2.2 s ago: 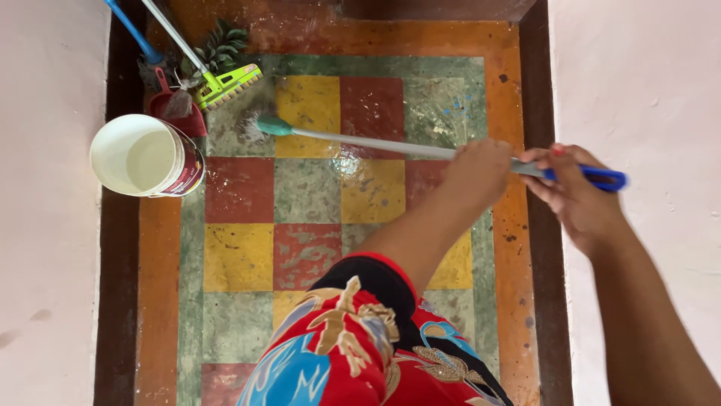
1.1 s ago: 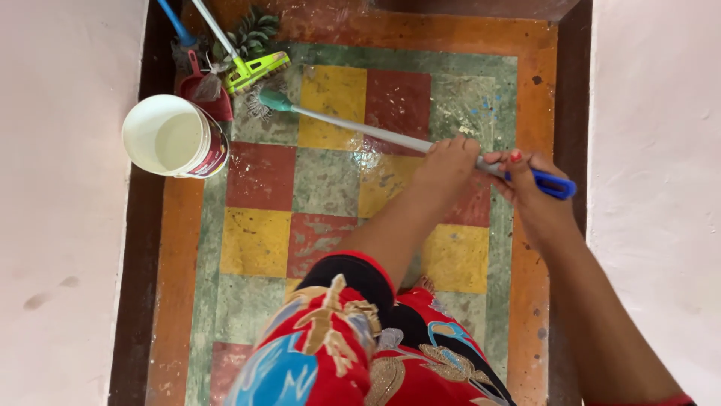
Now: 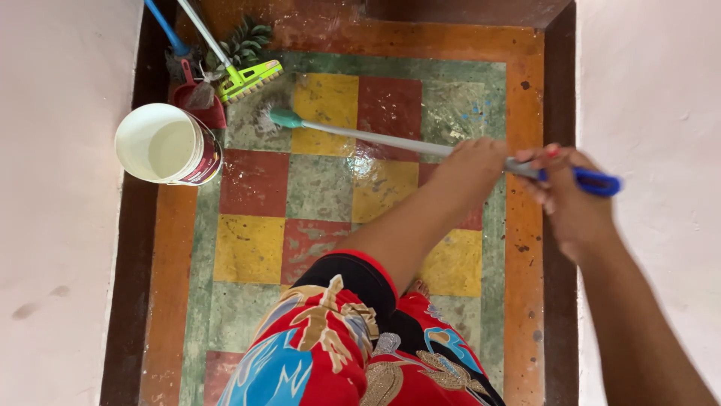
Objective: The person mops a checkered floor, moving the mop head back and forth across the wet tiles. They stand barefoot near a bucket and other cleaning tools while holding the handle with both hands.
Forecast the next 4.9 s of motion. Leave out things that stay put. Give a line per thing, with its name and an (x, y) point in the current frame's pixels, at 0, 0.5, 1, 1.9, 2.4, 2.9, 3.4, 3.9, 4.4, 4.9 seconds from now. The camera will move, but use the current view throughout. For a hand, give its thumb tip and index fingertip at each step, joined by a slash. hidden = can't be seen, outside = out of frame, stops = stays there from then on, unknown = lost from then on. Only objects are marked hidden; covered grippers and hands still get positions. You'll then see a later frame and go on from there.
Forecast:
string mop with grey pole and blue grip: (422, 147) (473, 157) (390, 155) (450, 175) (444, 190) (439, 166) (499, 169) (470, 162) (456, 149) (501, 160)
left hand: (490, 166)/(496, 160) (571, 175)/(575, 166) (462, 189)/(466, 175) (527, 204)/(532, 193) (510, 228)/(516, 218) (498, 190)/(503, 181) (583, 195)/(587, 185) (531, 189)/(542, 180) (521, 172)/(523, 161) (588, 184)/(588, 174)
right hand: (553, 151)/(541, 164) (661, 144)/(646, 173) (503, 182)/(490, 187) (608, 189)/(590, 210) (579, 226)/(556, 237) (565, 184)/(541, 189) (672, 171)/(645, 190) (618, 169)/(590, 183) (598, 153)/(572, 166) (684, 151)/(659, 178)

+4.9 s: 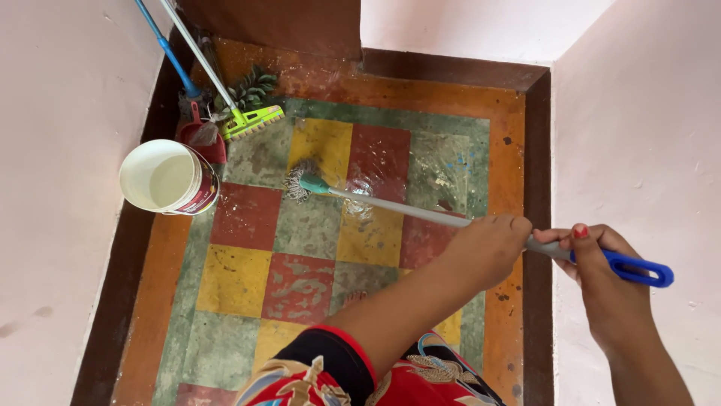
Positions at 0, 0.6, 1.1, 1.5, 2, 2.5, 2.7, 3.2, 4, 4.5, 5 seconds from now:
string mop with grey pole and blue grip: (442, 218) (392, 207) (425, 205) (450, 224) (444, 218) (415, 211) (375, 195) (390, 179) (367, 178) (391, 172) (393, 173)
left hand: (518, 245)/(517, 235) (447, 234)/(452, 224) (498, 224)/(499, 214) (533, 253)/(527, 241) (517, 241)/(519, 230) (478, 237)/(486, 224) (436, 225)/(437, 219) (460, 206)/(459, 199) (433, 212)/(434, 199) (456, 195)/(459, 186) (456, 197)/(460, 186)
right hand: (582, 225)/(566, 246) (487, 231)/(477, 235) (557, 208)/(544, 218) (594, 231)/(573, 246) (583, 220)/(557, 235) (541, 229)/(527, 235) (478, 216)/(461, 224) (509, 192)/(493, 195) (477, 190)/(457, 201) (519, 167)/(500, 185) (509, 169)/(494, 188)

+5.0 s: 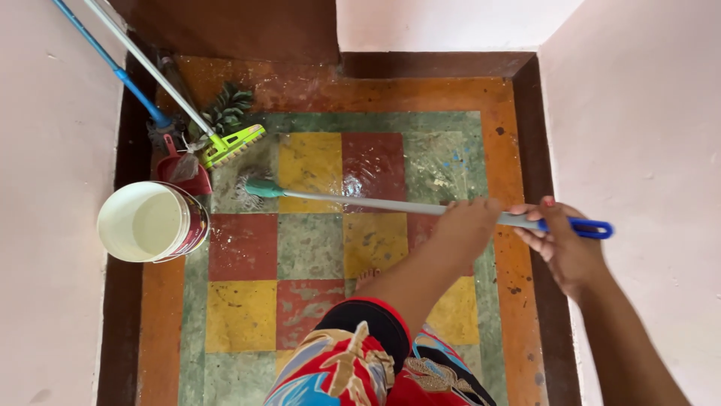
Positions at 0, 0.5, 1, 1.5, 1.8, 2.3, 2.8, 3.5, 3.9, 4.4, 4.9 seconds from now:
string mop with grey pole and blue grip: (415, 208) (434, 202) (456, 214) (404, 210) (461, 215) (460, 220) (426, 222) (507, 249) (471, 239) (447, 242) (529, 263)
left hand: (485, 225)/(488, 213) (522, 208)/(522, 203) (552, 226)/(553, 215) (473, 225)/(478, 217) (557, 228)/(564, 219) (547, 236)/(554, 224) (497, 240)/(501, 229) (595, 262)/(600, 253) (540, 247)/(545, 238) (518, 256)/(520, 241) (618, 270)/(621, 259)
right hand: (548, 200)/(534, 221) (599, 182)/(579, 204) (637, 195)/(615, 220) (538, 204)/(519, 223) (664, 195)/(637, 227) (637, 210)/(613, 232) (562, 222)/(544, 238) (694, 241)/(672, 267) (616, 235)/(596, 254) (588, 241)/(566, 255) outside

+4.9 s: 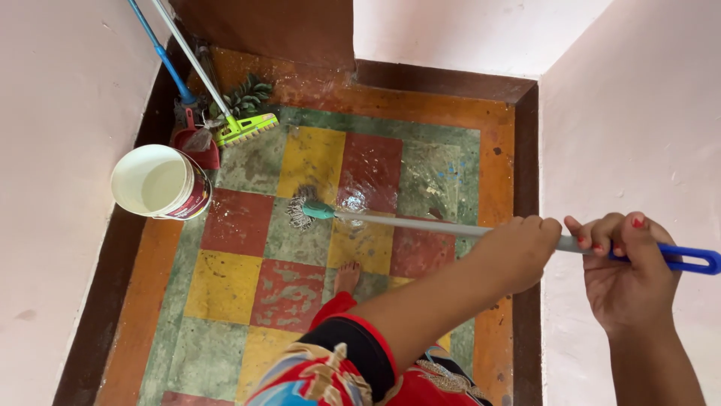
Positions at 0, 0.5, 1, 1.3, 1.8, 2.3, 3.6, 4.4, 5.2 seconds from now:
string mop with grey pole and blue grip: (462, 230) (463, 249) (424, 246) (422, 244) (423, 273) (408, 267) (398, 254) (459, 271) (436, 264)
left hand: (543, 247)/(545, 237) (546, 273)/(546, 267) (497, 272)/(497, 261) (512, 273)/(505, 260) (509, 311)/(509, 302) (481, 301)/(481, 294) (479, 282)/(472, 274) (581, 308)/(564, 297) (552, 297)/(532, 283)
right hand: (636, 215)/(623, 258) (628, 251)/(612, 284) (563, 256)/(551, 281) (574, 249)/(561, 277) (601, 306)/(587, 356) (545, 299)/(537, 335) (526, 265)/(519, 291) (662, 285)/(657, 337) (635, 271)/(616, 304)

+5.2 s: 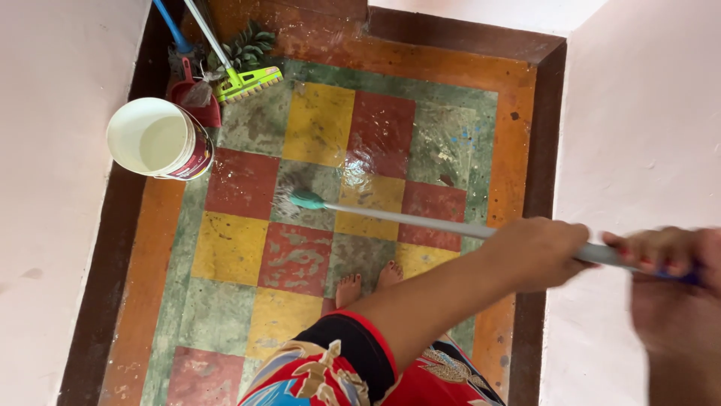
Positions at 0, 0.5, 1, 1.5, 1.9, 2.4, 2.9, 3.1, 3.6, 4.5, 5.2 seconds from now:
string mop with grey pole and blue grip: (471, 230) (490, 253) (414, 231) (451, 261) (454, 273) (400, 239) (481, 264) (481, 262) (395, 240) (482, 269) (444, 256)
left hand: (598, 267)/(574, 253) (619, 304)/(605, 290) (495, 261)/(492, 253) (548, 311)/(543, 295) (543, 329)/(540, 315) (481, 273)/(482, 263) (606, 309)/(587, 293) (591, 303)/(574, 289) (475, 267)/(468, 255) (596, 312)/(575, 295) (559, 290)/(540, 275)
right hand: (702, 244)/(673, 277) outside/(715, 339) (573, 240)/(561, 269) (666, 297)/(652, 343) (639, 327)/(637, 377) (542, 260)/(536, 285) outside/(711, 345) (720, 290)/(689, 340) (533, 250)/(523, 273) (694, 301)/(679, 344) (675, 282)/(644, 317)

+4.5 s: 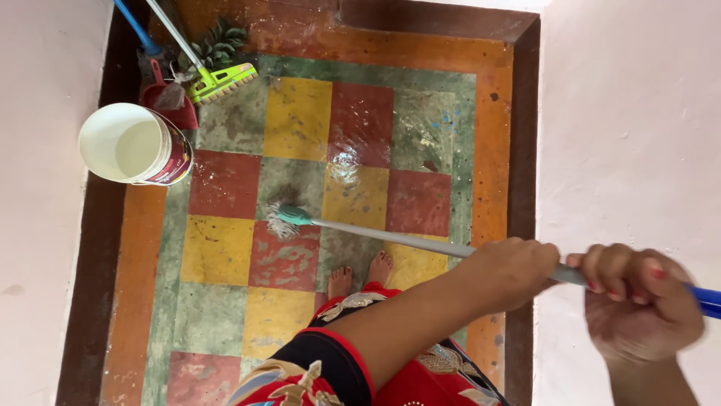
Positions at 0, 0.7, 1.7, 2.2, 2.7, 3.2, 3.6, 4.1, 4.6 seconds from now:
string mop with grey pole and blue grip: (453, 249) (414, 240) (373, 240) (423, 273) (390, 271) (363, 246) (426, 258) (362, 247) (380, 239)
left hand: (564, 282)/(543, 267) (526, 265)/(509, 251) (468, 263)/(454, 254) (531, 324)/(513, 302) (479, 314)/(470, 301) (453, 272)/(437, 259) (547, 310)/(519, 286) (446, 275)/(436, 260) (464, 254)/(467, 247)
right hand: (652, 264)/(640, 307) (631, 246)/(605, 284) (533, 236)/(523, 267) (649, 303)/(625, 354) (543, 303)/(534, 332) (508, 253)/(495, 276) (673, 293)/(640, 329) (506, 248)/(496, 274) (550, 229)/(533, 260)

